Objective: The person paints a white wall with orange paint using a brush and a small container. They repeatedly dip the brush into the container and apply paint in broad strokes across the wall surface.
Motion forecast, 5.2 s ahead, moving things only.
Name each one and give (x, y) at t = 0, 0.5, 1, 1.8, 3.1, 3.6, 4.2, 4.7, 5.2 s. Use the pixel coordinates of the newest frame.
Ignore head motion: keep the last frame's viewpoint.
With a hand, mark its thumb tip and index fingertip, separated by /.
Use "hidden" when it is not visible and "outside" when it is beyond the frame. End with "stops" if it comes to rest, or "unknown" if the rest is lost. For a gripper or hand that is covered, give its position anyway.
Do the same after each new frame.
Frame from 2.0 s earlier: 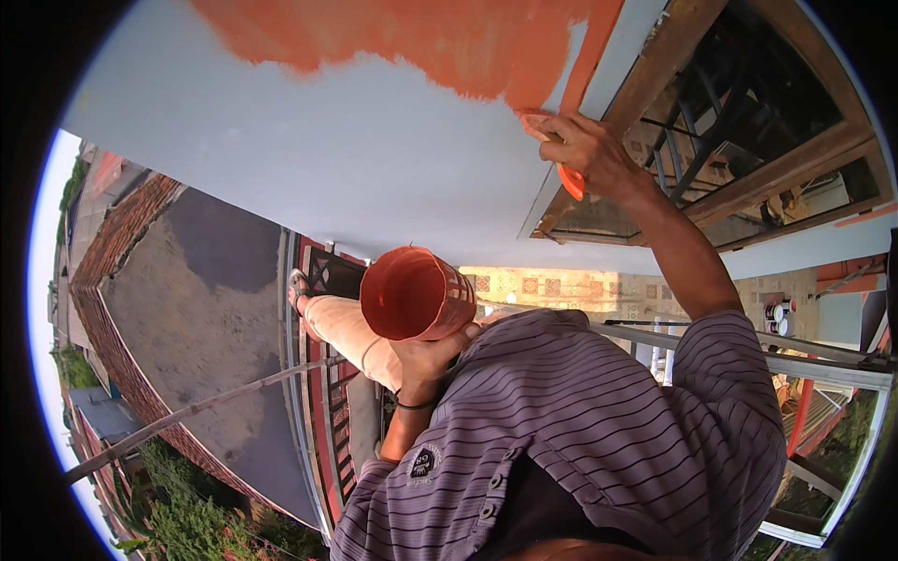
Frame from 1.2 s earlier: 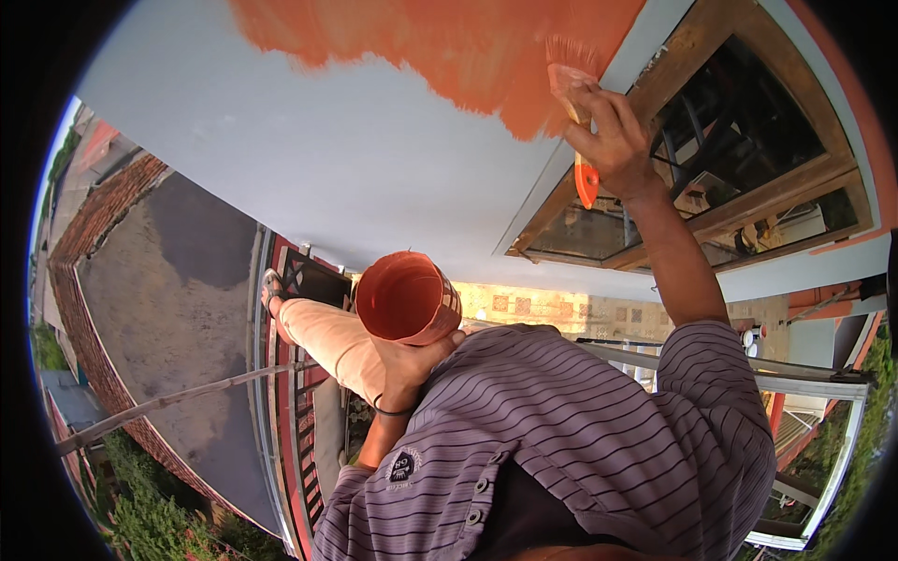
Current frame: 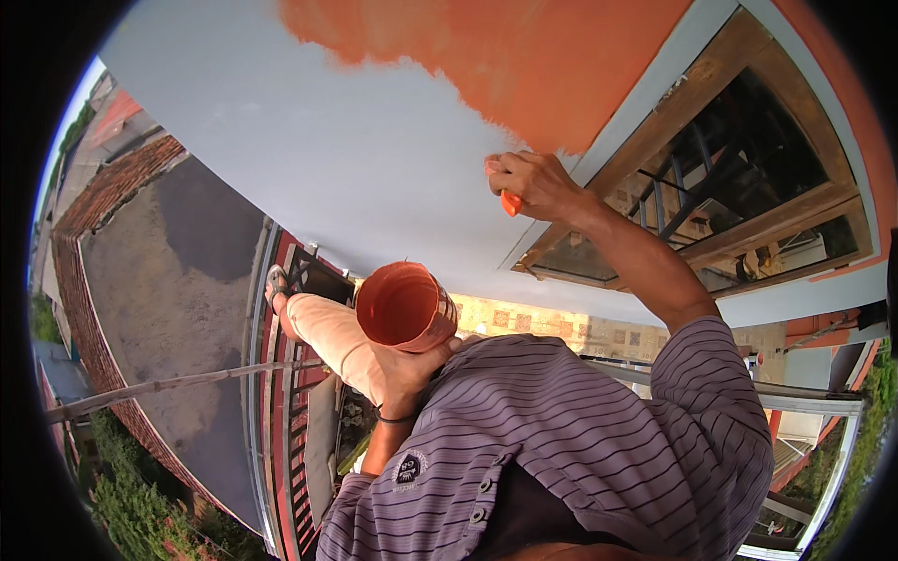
orange-handled paintbrush: (502, 185) (473, 184) (440, 165) (503, 61) (375, 96) (401, 79) (456, 179) (494, 197) (504, 205)
small orange paint container: (406, 309) (397, 314) (383, 320) (376, 321) (358, 339) (345, 328) (359, 335) (369, 328) (378, 324)
left hand: (457, 343)/(412, 288) (450, 345)/(401, 292) (437, 343)/(388, 301) (432, 343)/(382, 302) (414, 350)/(360, 325) (400, 340)/(337, 311) (413, 346)/(359, 313) (428, 346)/(370, 306) (436, 345)/(383, 301)
right hand: (504, 184)/(509, 187) (471, 184)/(476, 190) (437, 163)/(439, 171) (499, 81)/(502, 85) (388, 91)/(395, 101) (416, 71)/(418, 82) (452, 177)/(458, 183) (491, 197)/(491, 199) (501, 211)/(502, 211)

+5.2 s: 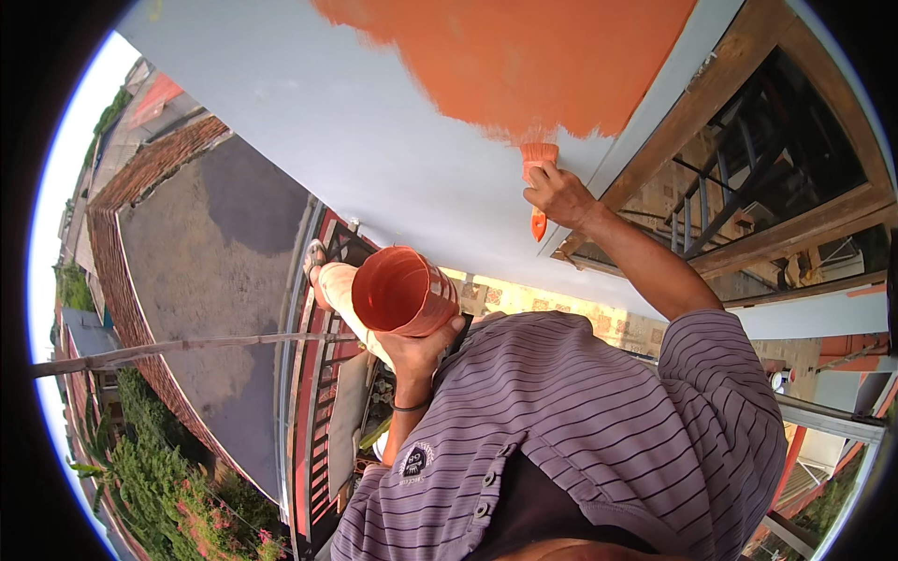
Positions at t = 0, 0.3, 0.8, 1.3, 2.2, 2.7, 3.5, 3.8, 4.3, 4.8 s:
orange-handled paintbrush: (540, 187) (501, 75) (339, 60) outside hidden hidden outside (330, 28) (287, 1) (340, 23)
small orange paint container: (403, 293) (402, 281) (378, 293) (370, 277) (359, 274) (358, 276) (362, 289) (365, 287) (354, 297) (361, 299)
left hand: (459, 318)/(410, 271) (457, 312)/(420, 269) (431, 305)/(370, 277) (416, 286)/(360, 266) (404, 287)/(348, 263) (403, 288)/(346, 265) (407, 301)/(351, 280) (404, 297)/(354, 277) (396, 303)/(345, 287) (402, 309)/(351, 290)
right hand: (537, 192)/(538, 192) (510, 67)/(508, 73) (350, 54)/(349, 59) outside unknown

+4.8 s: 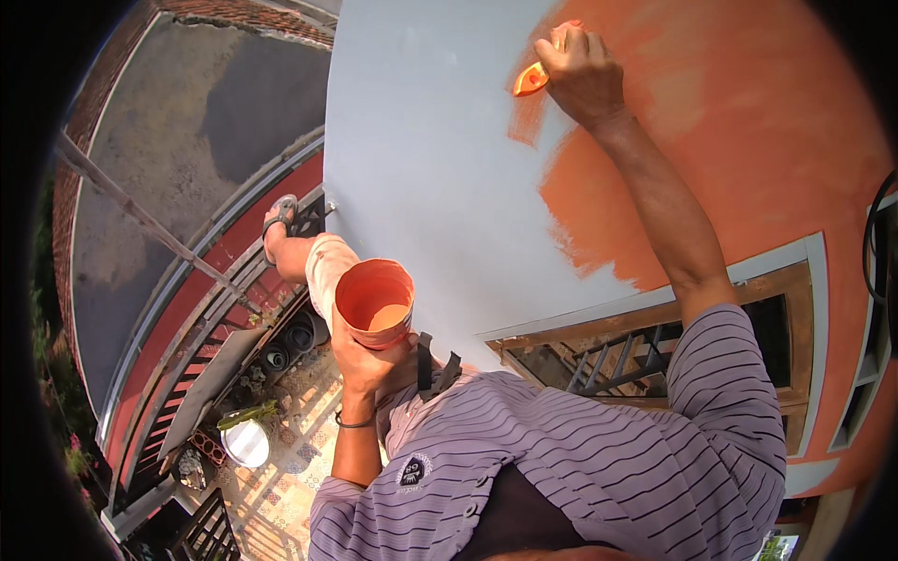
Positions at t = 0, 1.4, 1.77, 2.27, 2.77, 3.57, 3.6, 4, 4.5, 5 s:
orange-handled paintbrush: (550, 59) (530, 199) (551, 179) (667, 162) (550, 358) (526, 436) (524, 436) (524, 432) (522, 435) (516, 438)
small orange paint container: (375, 303) (368, 309) (371, 303) (437, 310) (481, 341) (491, 354) (493, 354) (506, 348) (509, 358) (557, 372)
left hand: (415, 337)/(367, 286) (409, 340)/(361, 290) (411, 335)/(364, 285) (456, 357)/(411, 291) (487, 387)/(465, 315) (505, 407)/(505, 336) (505, 406)/(507, 337) (512, 403)/(520, 333) (527, 416)/(520, 330) (565, 417)/(550, 327)
right hand: (566, 58)/(559, 62) (524, 197)/(532, 196) (554, 170)/(548, 177) (635, 151)/(640, 145) (540, 366)/(543, 365) (509, 445)/(512, 442) stops

